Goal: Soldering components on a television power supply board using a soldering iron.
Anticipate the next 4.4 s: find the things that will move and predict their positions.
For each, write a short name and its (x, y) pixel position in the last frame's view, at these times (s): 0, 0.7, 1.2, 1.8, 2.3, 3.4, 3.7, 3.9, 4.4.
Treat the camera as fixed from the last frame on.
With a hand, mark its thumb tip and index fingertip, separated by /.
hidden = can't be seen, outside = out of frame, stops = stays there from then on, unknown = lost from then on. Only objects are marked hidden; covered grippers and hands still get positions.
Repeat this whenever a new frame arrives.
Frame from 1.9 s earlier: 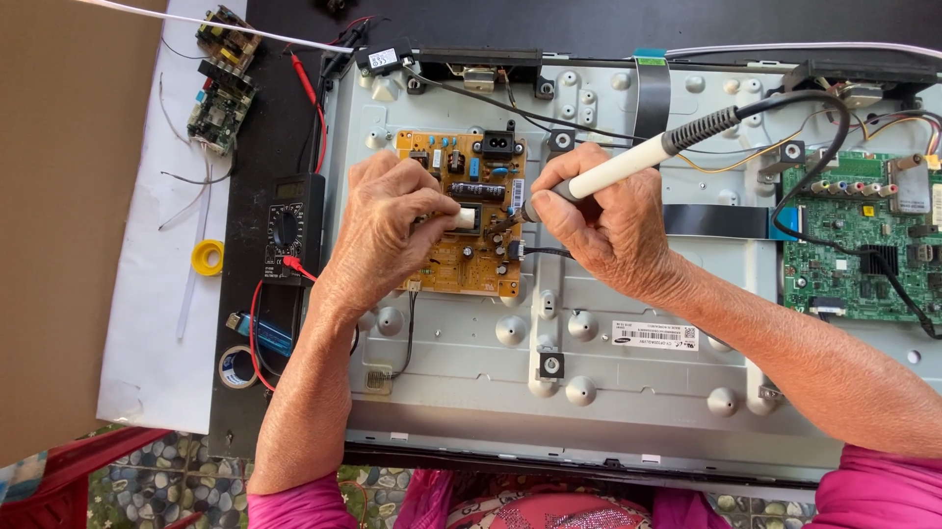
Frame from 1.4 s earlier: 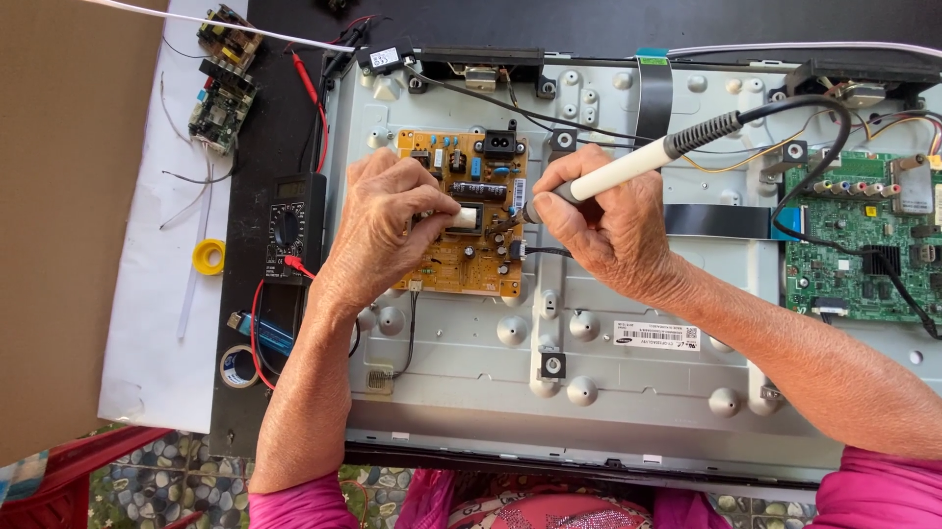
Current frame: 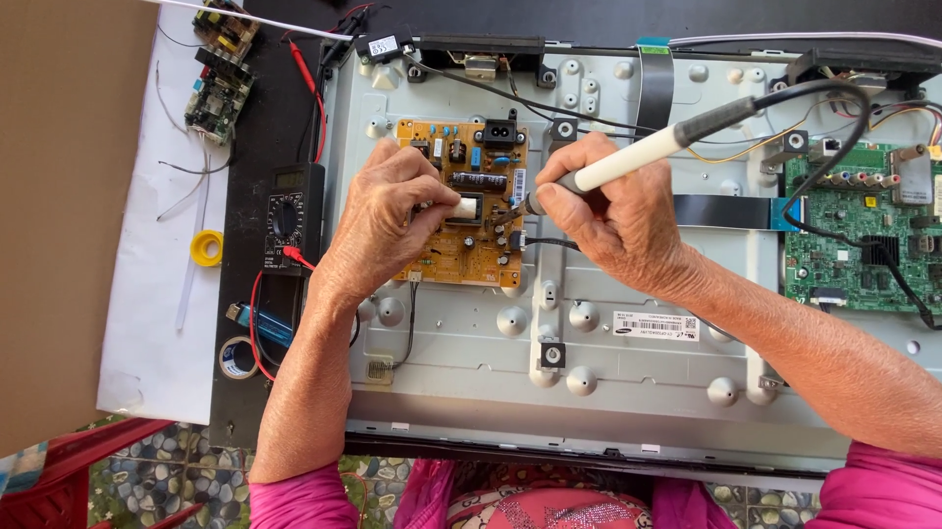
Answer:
white and grey soldering iron: (623, 162) (612, 175) (605, 188) (607, 188) (611, 188) (608, 191) (607, 193) (609, 191) (575, 190)
right hand: (545, 176)/(547, 181) (537, 188)/(537, 192) (532, 197)/(533, 197) (533, 198)/(534, 199) (534, 200)/(537, 200) (533, 205)/(532, 204) (531, 206)/(532, 204) (532, 203)/(534, 201) (494, 202)/(490, 192)

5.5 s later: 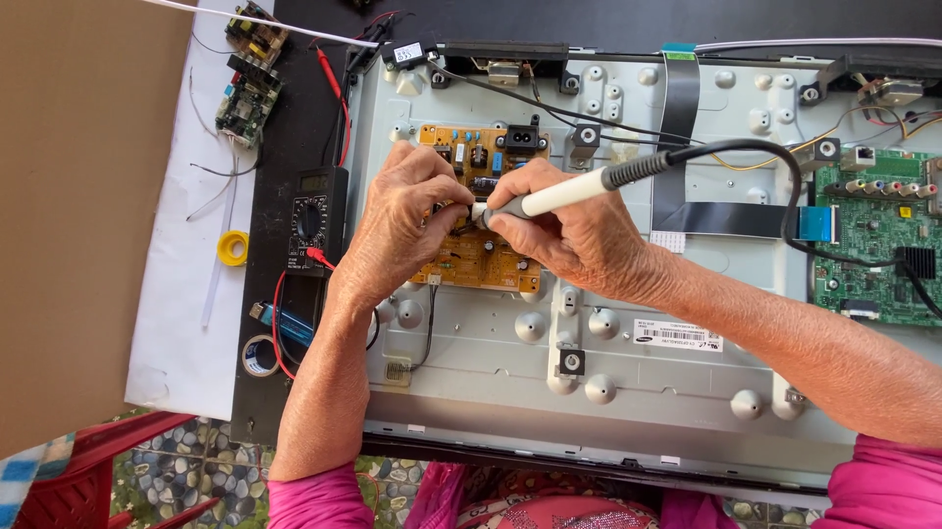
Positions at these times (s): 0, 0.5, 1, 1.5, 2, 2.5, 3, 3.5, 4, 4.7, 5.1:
white and grey soldering iron: (561, 194) (566, 184) (568, 180) (566, 192) (570, 198) (576, 166) (564, 157) stops
left hand: (468, 202)/(470, 204) (441, 187)/(449, 187) (433, 239)/(427, 221) (429, 230)/(428, 224) (429, 228)/(430, 228) (431, 229)/(433, 225) (431, 234)/(436, 225) (431, 232)/(432, 215) (429, 229)/(433, 206) (429, 227)/(431, 198) (427, 227)/(434, 198)
right hand: (500, 209)/(492, 199) (501, 201)/(496, 192) (500, 198)/(497, 189) (499, 214)/(505, 205) (501, 219)/(507, 208) (504, 189)/(510, 180) (496, 184)/(503, 175) stops

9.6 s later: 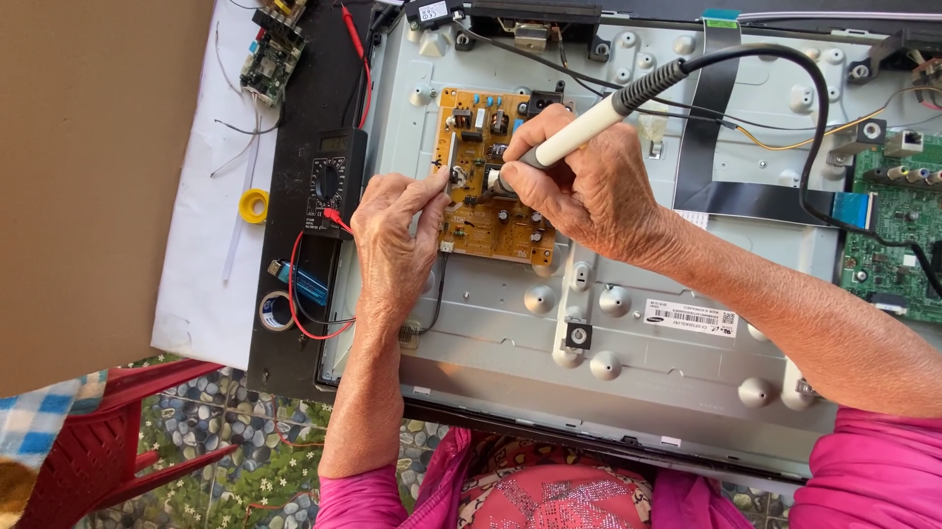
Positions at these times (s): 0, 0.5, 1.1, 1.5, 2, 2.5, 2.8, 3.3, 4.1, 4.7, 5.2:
white and grey soldering iron: (574, 134) (582, 122) (573, 133) (571, 145) (564, 169) (552, 201) (548, 202) (551, 182) (558, 185) stops
right hand: (508, 154)/(510, 154) (509, 146)/(511, 148) (501, 162)/(503, 163) (500, 171)/(501, 170) (498, 187)/(493, 181) (494, 213)/(487, 204) (493, 215)/(485, 204) (496, 206)/(488, 196) (499, 200)/(491, 194) stops

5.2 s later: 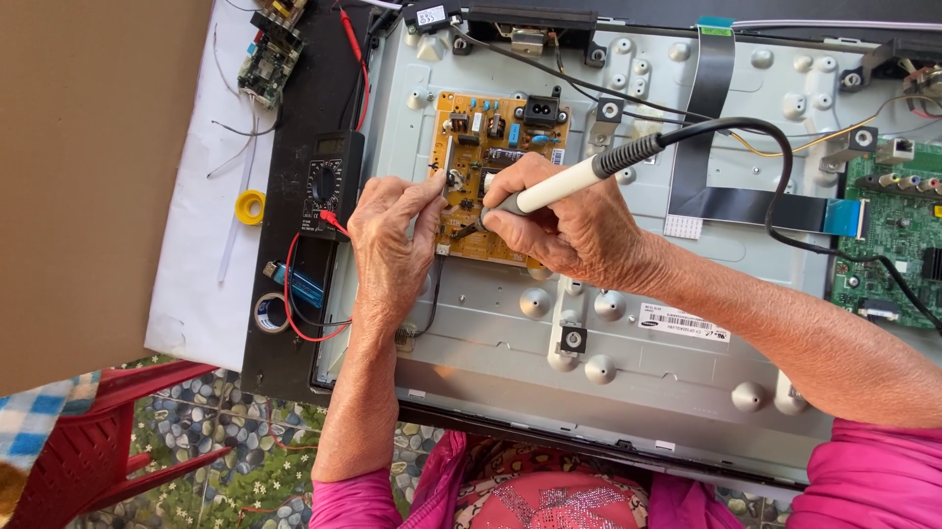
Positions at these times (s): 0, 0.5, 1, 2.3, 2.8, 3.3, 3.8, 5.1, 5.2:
left hand: (442, 194)/(447, 174) (441, 193)/(448, 174) (441, 193)/(448, 176) (442, 194)/(447, 175) (442, 193)/(448, 176) (441, 197)/(446, 177) (441, 198)/(447, 177) (414, 201)/(449, 177) (416, 199)/(449, 177)
right hand: (496, 200)/(488, 191) (495, 199)/(488, 192) (496, 202)/(490, 198) (495, 199)/(491, 195) (491, 206)/(485, 200) (490, 213)/(487, 201) (480, 223)/(485, 210) stops

